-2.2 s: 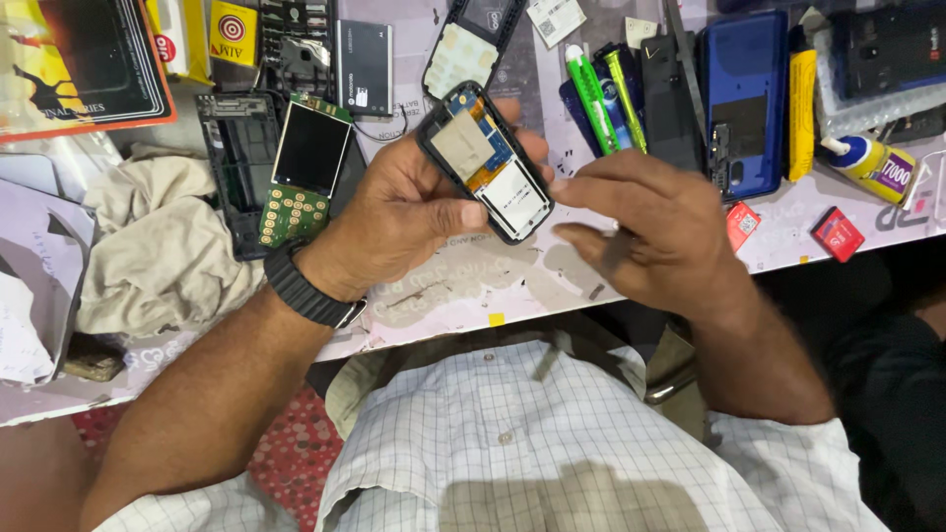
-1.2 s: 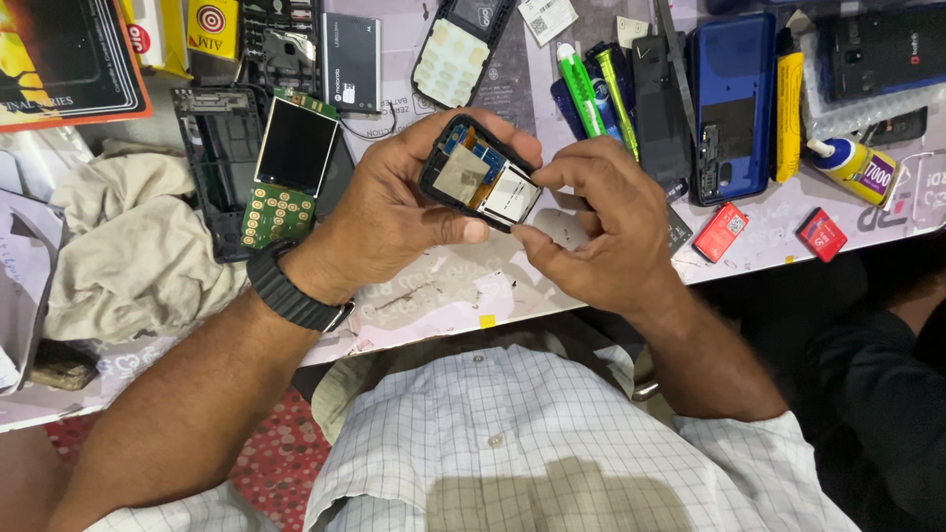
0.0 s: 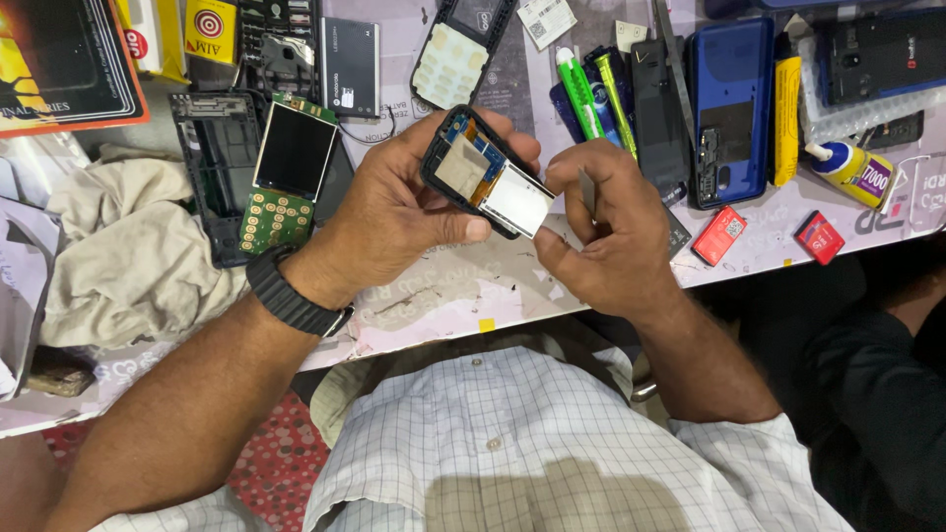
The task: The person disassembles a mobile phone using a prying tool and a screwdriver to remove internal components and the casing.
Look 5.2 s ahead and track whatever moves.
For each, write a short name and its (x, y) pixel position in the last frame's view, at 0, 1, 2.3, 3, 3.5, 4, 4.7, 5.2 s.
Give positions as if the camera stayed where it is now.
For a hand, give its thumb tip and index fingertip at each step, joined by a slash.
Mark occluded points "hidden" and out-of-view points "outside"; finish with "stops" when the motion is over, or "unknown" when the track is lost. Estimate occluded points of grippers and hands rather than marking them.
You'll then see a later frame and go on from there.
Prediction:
opened black keypad phone: (485, 173) (481, 172) (432, 112) (433, 100) (433, 92) (422, 97) (423, 103) (423, 108)
flat dark metal prying tool: hidden (602, 148) (654, 135) (612, 103) (604, 103) (598, 101) (602, 116) (622, 105)
left hand: (493, 234)/(504, 127) (474, 190)/(502, 121) (417, 36)/(454, 50) (426, 37)/(460, 65) (410, 15)/(458, 61) outside/(441, 53) (385, 6)/(445, 62) (375, 5)/(438, 55)
right hand: (539, 235)/(561, 170) (523, 171)/(554, 131) (607, 139)/(557, 136) (539, 127)/(559, 108) (528, 121)/(547, 108) (506, 120)/(524, 111) (506, 124)/(524, 124) (513, 134)/(520, 128)

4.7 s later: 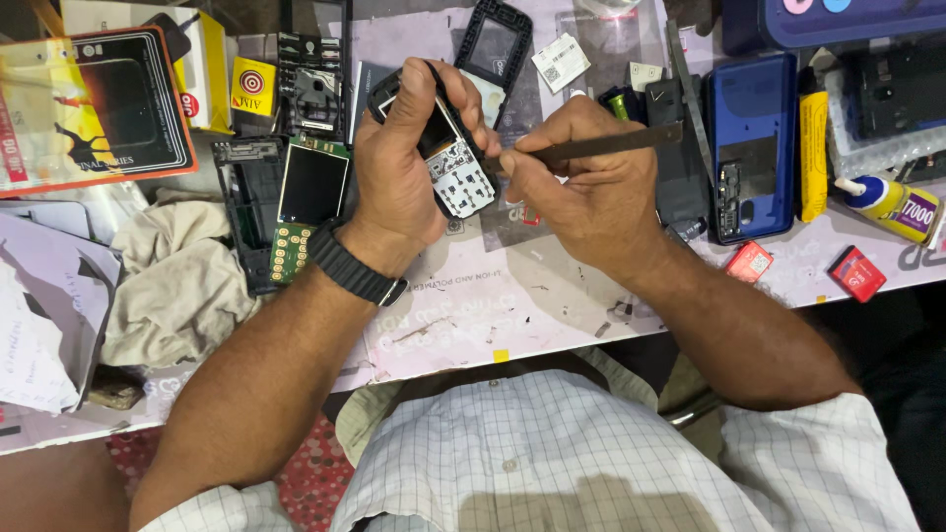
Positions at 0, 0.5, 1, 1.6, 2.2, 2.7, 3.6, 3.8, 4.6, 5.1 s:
opened black keypad phone: (438, 142) (438, 145) (436, 152) (442, 142) (461, 135) (460, 119) (445, 126) (448, 122) (453, 116) (449, 124)
flat dark metal prying tool: (591, 146) (602, 133) (602, 143) (683, 105) (655, 118) (635, 127) stops
small yellow screwdriver: hidden hidden hidden hidden outside outside outside outside outside (713, 145)
left hand: (404, 65)/(458, 107) (397, 65)/(452, 102) (419, 85)/(457, 118) (438, 82)/(457, 114) (458, 80)/(472, 101) (455, 73)/(457, 107) (442, 73)/(454, 94) (447, 72)/(457, 95) (459, 64)/(464, 86) (471, 70)/(476, 87)
right hand: (514, 158)/(530, 157) (517, 166)/(524, 160) (523, 178)/(538, 177) (668, 175)/(709, 93) (625, 207)/(631, 195) (662, 232)/(660, 217) outside (776, 97)/(776, 89) outside (684, 158)/(668, 144)

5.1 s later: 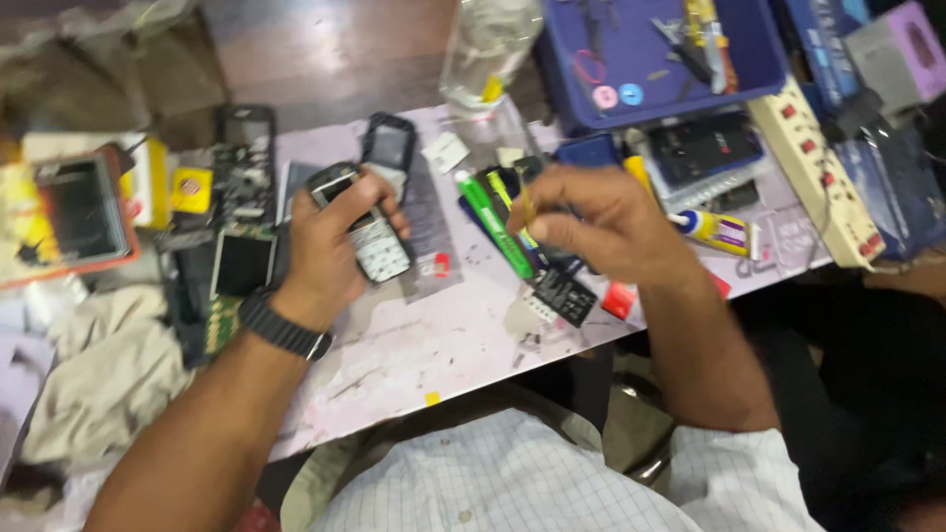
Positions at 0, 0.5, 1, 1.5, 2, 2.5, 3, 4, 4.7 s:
opened black keypad phone: (361, 225) (359, 226) (360, 225) (358, 222) (364, 217) (360, 219) (357, 218) (372, 217) (373, 204)
yellow-handled tester screwdriver: (707, 27) (707, 27) hidden hidden hidden hidden hidden hidden (742, 13)
small yellow screwdriver: (525, 210) (452, 244) hidden hidden hidden hidden hidden hidden hidden
right hand: (540, 224)/(527, 216) (487, 245)/(478, 232) (602, 68)/(603, 61) (568, 56)/(571, 32) unknown

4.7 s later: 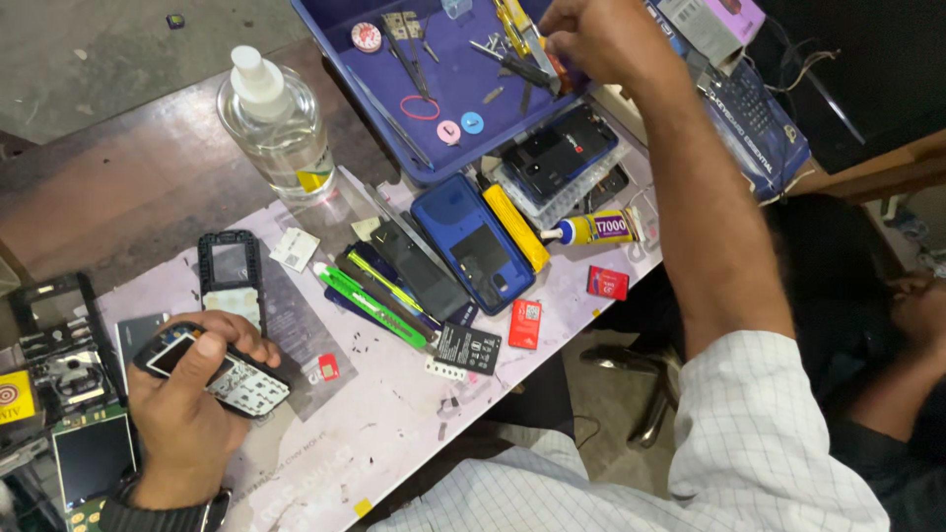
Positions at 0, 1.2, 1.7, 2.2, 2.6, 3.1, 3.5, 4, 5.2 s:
opened black keypad phone: (214, 371) (195, 397) (195, 409) (184, 414) (182, 414) (185, 406) (182, 409) (187, 409) (202, 402)
yellow-handled tester screwdriver: (535, 37) (362, 347) (304, 359) (300, 319) (322, 360) (324, 388) stops
left hand: (212, 341)/(230, 345) (196, 354)/(206, 344) (216, 376)/(218, 363) (194, 379)/(192, 361) (155, 380)/(193, 367) (62, 387)/(196, 372) (55, 393)/(203, 378) (60, 384)/(197, 378) (85, 383)/(214, 382)
right hand: (550, 42)/(544, 24) (399, 351)/(379, 350) (342, 357)/(322, 345) (283, 349)/(273, 325) (285, 380)/(286, 360) (281, 399)/(281, 385) (288, 396)/(288, 383) (286, 399)/(296, 380) (281, 400)/(292, 384)

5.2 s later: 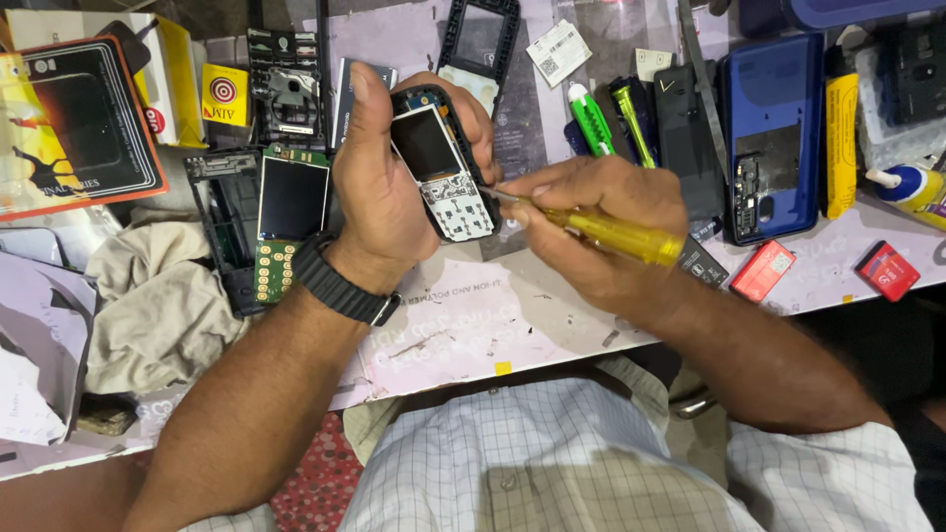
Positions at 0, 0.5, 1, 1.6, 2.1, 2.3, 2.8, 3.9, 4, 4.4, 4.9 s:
opened black keypad phone: (442, 164) (437, 168) (438, 162) (442, 167) (442, 159) (442, 164) (468, 190) (471, 193) (470, 191) (465, 185) (451, 157)
yellow-handled tester screwdriver: (591, 228) (595, 199) (588, 220) (592, 187) (603, 195) (626, 222) (619, 223) (623, 218) (633, 221) (633, 209) (554, 298)
left hand: (343, 69)/(458, 147) (342, 67)/(456, 140) (334, 63)/(455, 131) (342, 68)/(458, 140) (340, 59)/(462, 136) (340, 60)/(462, 138) (385, 88)/(500, 166) (394, 84)/(505, 156) (393, 83)/(507, 148) (383, 80)/(504, 137) (366, 76)/(480, 97)
right hand: (520, 209)/(552, 200) (529, 198)/(556, 182) (520, 204)/(549, 196) (528, 190)/(554, 178) (529, 198)/(562, 184) (540, 207)/(581, 190) (539, 192)/(582, 182) (544, 198)/(588, 183) (549, 195)/(597, 180) (550, 187)/(599, 172) (485, 263)/(512, 261)

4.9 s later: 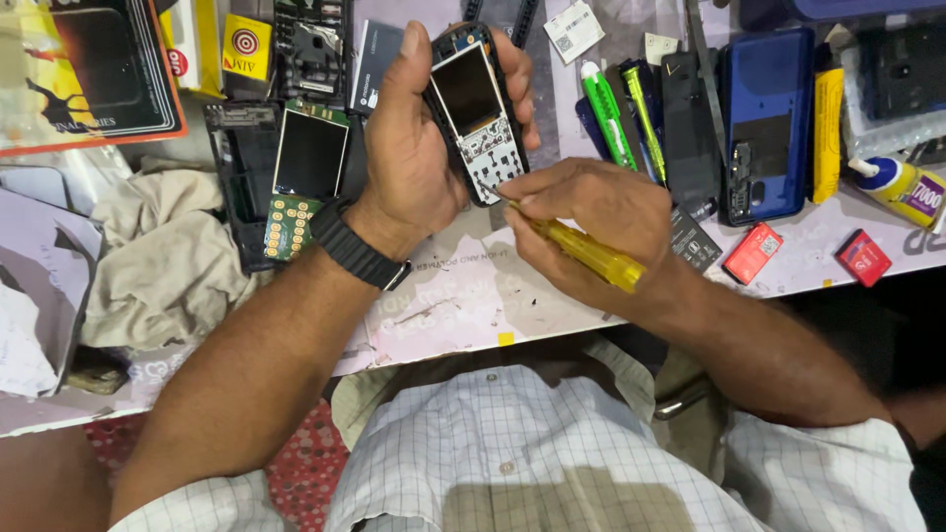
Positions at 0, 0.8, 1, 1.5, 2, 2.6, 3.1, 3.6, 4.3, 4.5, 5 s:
opened black keypad phone: (476, 115) (476, 107) (471, 106) (473, 106) (475, 111) (472, 117) (471, 115) (477, 113) (456, 99) (456, 98) (461, 80)
yellow-handled tester screwdriver: (573, 244) (556, 224) (554, 216) (640, 194) (630, 200) (620, 144) (587, 238) (559, 234) (488, 278) (492, 281) (629, 94)
left hand: (403, 30)/(506, 59) (405, 28)/(499, 62) (403, 28)/(492, 65) (393, 6)/(507, 48) (395, 9)/(509, 53) (392, 20)/(508, 58) (393, 19)/(496, 70) (403, 16)/(501, 65) (383, 13)/(475, 61) (377, 9)/(470, 51) (367, 1)/(464, 14)
right hand: (506, 215)/(537, 205) (498, 194)/(527, 185) (494, 190)/(520, 179) (571, 177)/(606, 170) (559, 178)/(591, 175) (567, 151)/(580, 146) (521, 206)/(545, 201) (495, 202)/(520, 196) (470, 237)/(479, 226) (471, 232)/(479, 221) (554, 130)/(559, 116)

